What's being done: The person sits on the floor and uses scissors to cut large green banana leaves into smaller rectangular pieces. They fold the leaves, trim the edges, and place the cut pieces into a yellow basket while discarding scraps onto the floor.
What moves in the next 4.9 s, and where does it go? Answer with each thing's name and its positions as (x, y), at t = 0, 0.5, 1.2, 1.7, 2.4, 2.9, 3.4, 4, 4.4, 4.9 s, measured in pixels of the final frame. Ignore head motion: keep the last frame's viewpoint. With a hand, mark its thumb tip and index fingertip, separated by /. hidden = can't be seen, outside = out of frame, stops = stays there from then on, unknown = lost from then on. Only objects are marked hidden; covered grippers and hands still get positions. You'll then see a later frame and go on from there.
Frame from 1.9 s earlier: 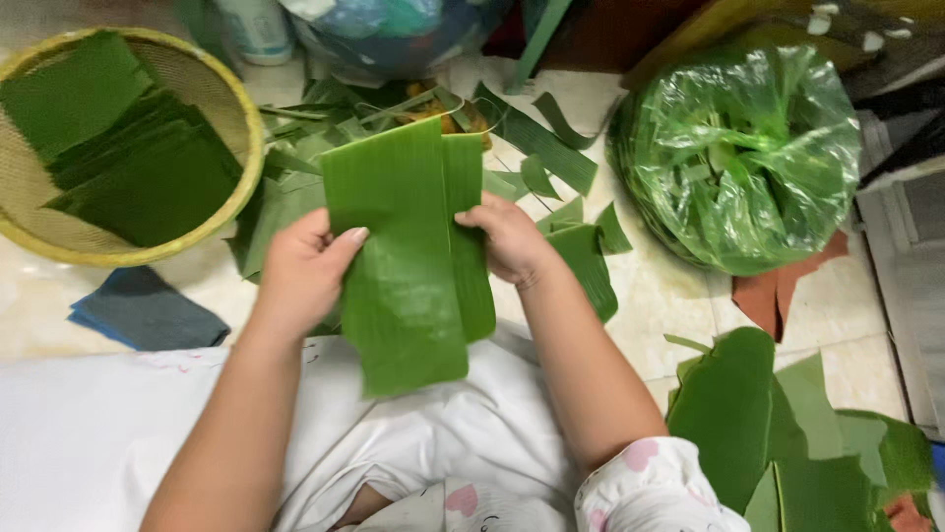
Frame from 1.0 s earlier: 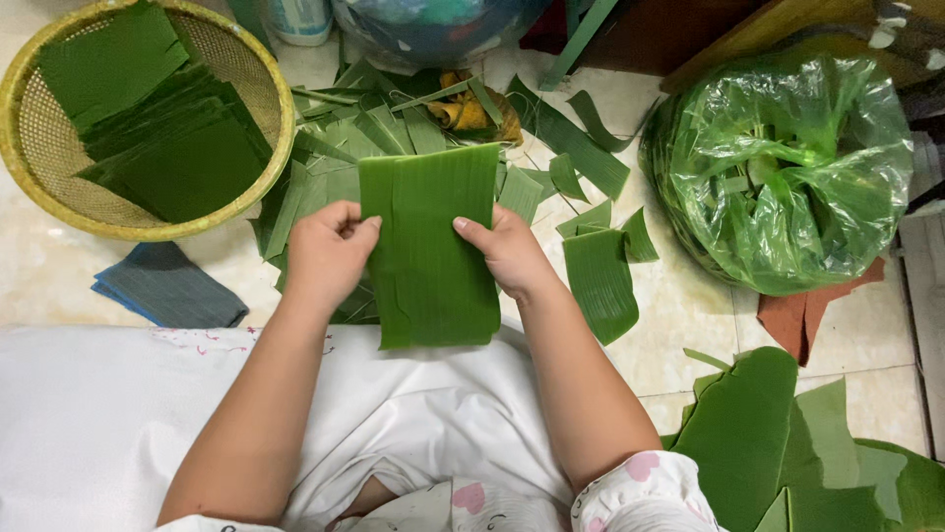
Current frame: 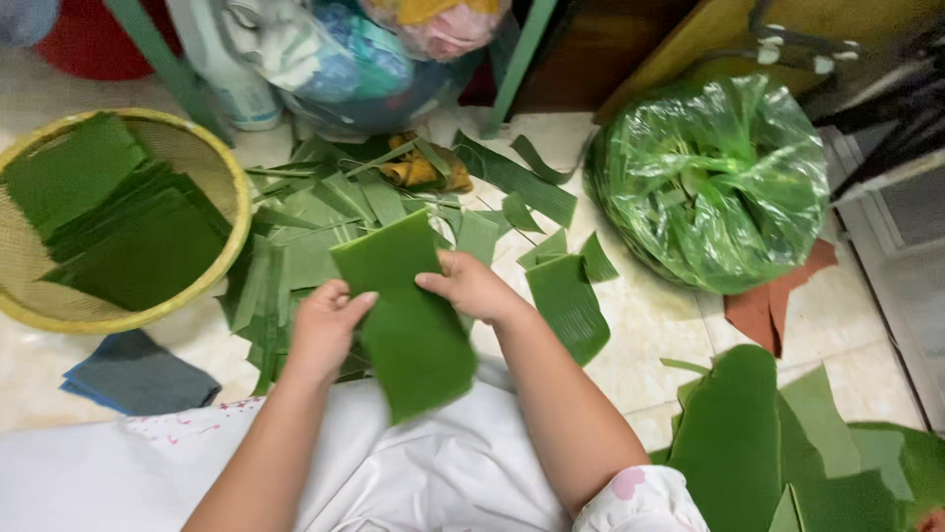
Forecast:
stack of banana leaf pieces: (405, 313) (363, 309) (367, 295) (357, 305) (360, 306) (374, 302) (374, 308) (446, 268) (457, 273) (444, 283)
folded rectangular banana leaf piece: (569, 307) (561, 310) (464, 256) (373, 300) (367, 297) (373, 303) (373, 314) (443, 270) (457, 277) (441, 285)
black-handled scissors: hidden hidden hidden hidden hidden hidden hidden hidden (399, 308) (274, 325)
left hand: (373, 297)/(356, 290) (316, 298)/(309, 294) (334, 282)/(318, 290) (337, 276)/(330, 276) (340, 271)/(326, 252) (322, 275)/(322, 263) (333, 280)/(330, 288) (413, 344)/(412, 337) (404, 344)/(387, 318) (293, 369)/(291, 333)
right hand: (422, 277)/(419, 263) (568, 308)/(603, 301) (485, 256)/(486, 227) (392, 269)/(399, 260) (391, 272)/(388, 267) (394, 276)/(390, 263) (362, 281)/(383, 256) (449, 248)/(444, 240) (460, 250)/(457, 246) (443, 261)/(439, 254)

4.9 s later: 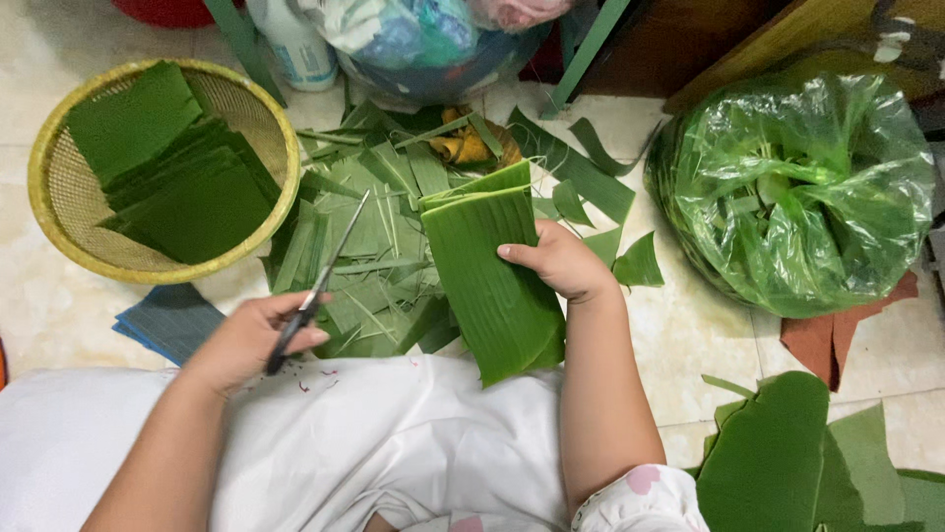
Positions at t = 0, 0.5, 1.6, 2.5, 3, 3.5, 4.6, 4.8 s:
stack of banana leaf pieces: (490, 275) (452, 307) (434, 315) (371, 292) (445, 150) (402, 172) (394, 219) (389, 232)
folded rectangular banana leaf piece: (490, 281) (455, 312) (434, 315) (371, 292) (453, 153) (415, 174) (397, 220) (393, 234)
black-handled scissors: (313, 296) (341, 318) (347, 292) (302, 231) (377, 317) (337, 285) (345, 276) (344, 268)
left hand: (328, 342)/(328, 304) (325, 347)/(344, 296) (360, 331)/(365, 282) (295, 281)/(285, 229) (381, 353)/(381, 283) (345, 329)/(336, 263) (362, 312)/(359, 305) (362, 313)/(356, 321)
right hand: (492, 252)/(488, 243) (455, 290)/(450, 287) (430, 275)/(436, 287) (424, 261)/(444, 258) (526, 197)/(533, 188) (503, 208)/(507, 196) (469, 222)/(463, 222) (466, 233)/(461, 232)

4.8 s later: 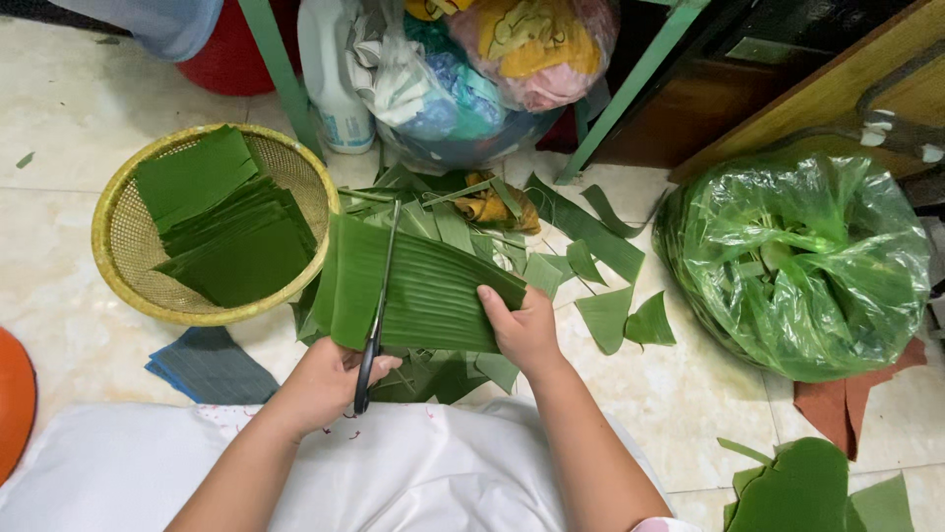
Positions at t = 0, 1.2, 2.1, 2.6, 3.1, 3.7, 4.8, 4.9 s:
stack of banana leaf pieces: (419, 290) (510, 248) (387, 232) (264, 282) (258, 257) (270, 248) (263, 237) (263, 237)
folded rectangular banana leaf piece: (422, 291) (509, 247) (385, 231) (263, 282) hidden hidden hidden hidden
left hand: (392, 366)/(385, 374) (453, 370)/(439, 389) (367, 273)/(363, 285) (233, 272)/(238, 255) (234, 255)/(227, 237) (263, 254)/(251, 209) (286, 269)/(229, 181) (268, 283)/(221, 197)
right hand: (490, 293)/(486, 292) (559, 270)/(552, 286) (575, 256)/(558, 243) (520, 256)/(515, 244) (525, 264)/(525, 261) (513, 269)/(515, 265) (545, 268)/(552, 273) (548, 275)/(568, 280)

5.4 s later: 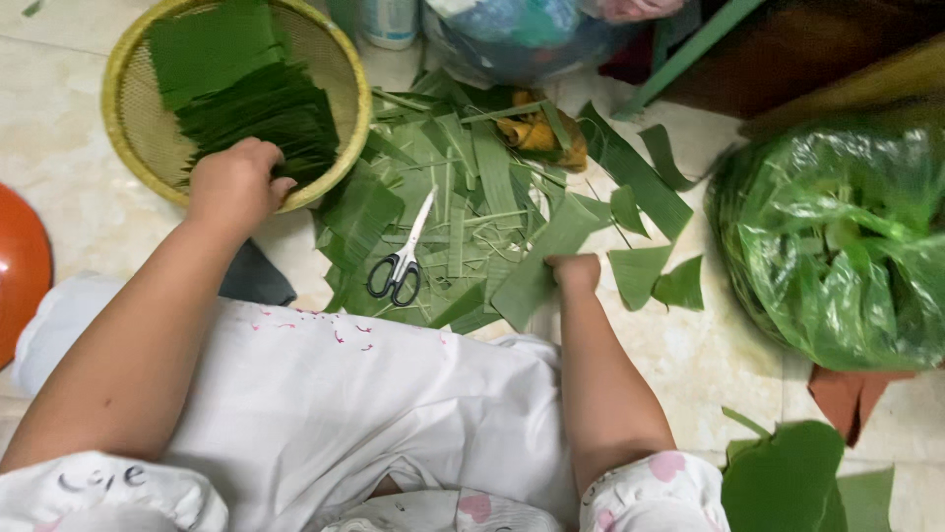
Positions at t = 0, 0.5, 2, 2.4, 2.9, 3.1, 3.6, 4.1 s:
black-handled scissors: (405, 256) (405, 256) (469, 290) (466, 287) (467, 287) (476, 297) stops
narrow banana leaf strip: (546, 260) (537, 210) (448, 224) (444, 225) (425, 227) (425, 227) (398, 183) hidden
left hand: (286, 184)/(276, 164) (467, 273)/(453, 235) (473, 312)/(472, 297) (474, 309)/(469, 289) (469, 317)/(461, 297) (430, 271)/(419, 261) (348, 169)/(350, 166) (134, 62)/(117, 66)
right hand: (545, 256)/(569, 260) (517, 210)/(530, 208) (513, 226)/(507, 227) (507, 230)/(504, 228) (505, 242)/(508, 240) (522, 236)/(545, 229) (473, 272)/(487, 256) (474, 268)/(493, 258)

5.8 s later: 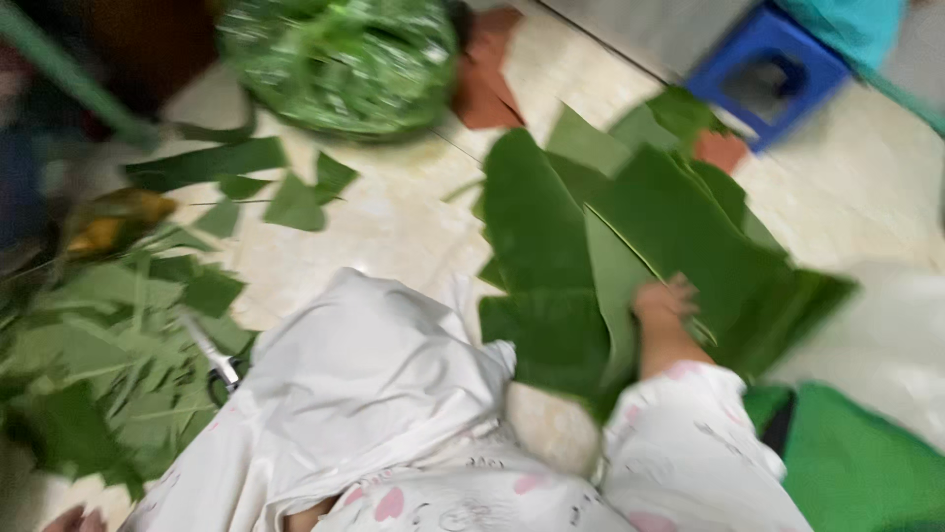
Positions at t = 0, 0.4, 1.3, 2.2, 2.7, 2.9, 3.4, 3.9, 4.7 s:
black-handled scissors: (219, 364) (219, 364) (219, 364) (202, 351) (210, 329) (269, 268) (290, 249) (210, 273) (90, 434)
large banana leaf: (664, 259) (597, 212) outside outside outside outside outside outside outside
right hand: (648, 287)/(668, 280) (605, 122)/(609, 105) outside outside outside outside outside outside outside

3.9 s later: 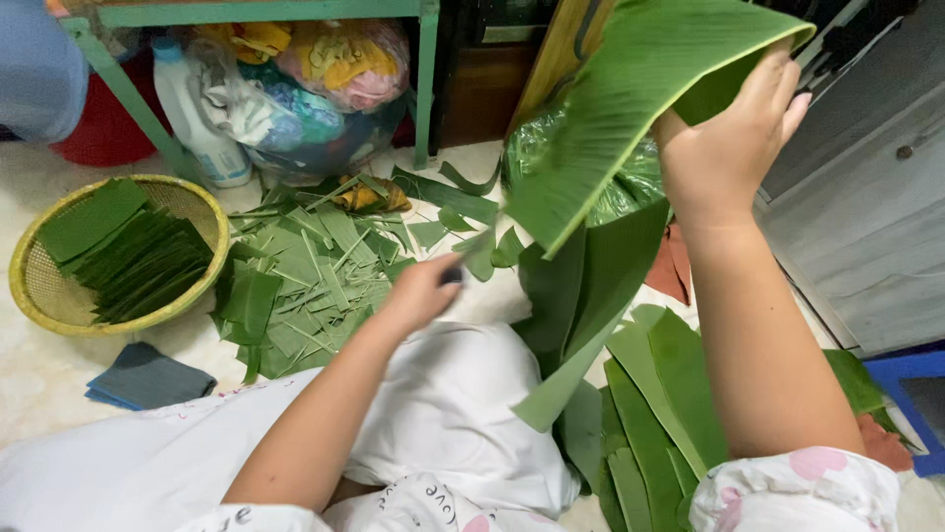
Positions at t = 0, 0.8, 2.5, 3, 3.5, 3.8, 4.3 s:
black-handled scissors: (459, 265) (289, 316) (289, 316) hidden hidden hidden hidden
large banana leaf: (650, 96) (395, 115) hidden hidden (183, 337) (183, 337) (228, 333)
broad banana leaf section: (583, 303) (583, 303) (583, 303) (583, 303) (484, 298) (530, 296) (530, 296)
left hand: (451, 291)/(463, 262) (415, 238)/(367, 198) unknown
right hand: (634, 88)/(776, 38) (411, 159)/(490, 85) (294, 246)/(289, 191) (344, 322)/(352, 304) (484, 289)/(499, 289) (436, 257)/(446, 262) (429, 238)/(449, 227)

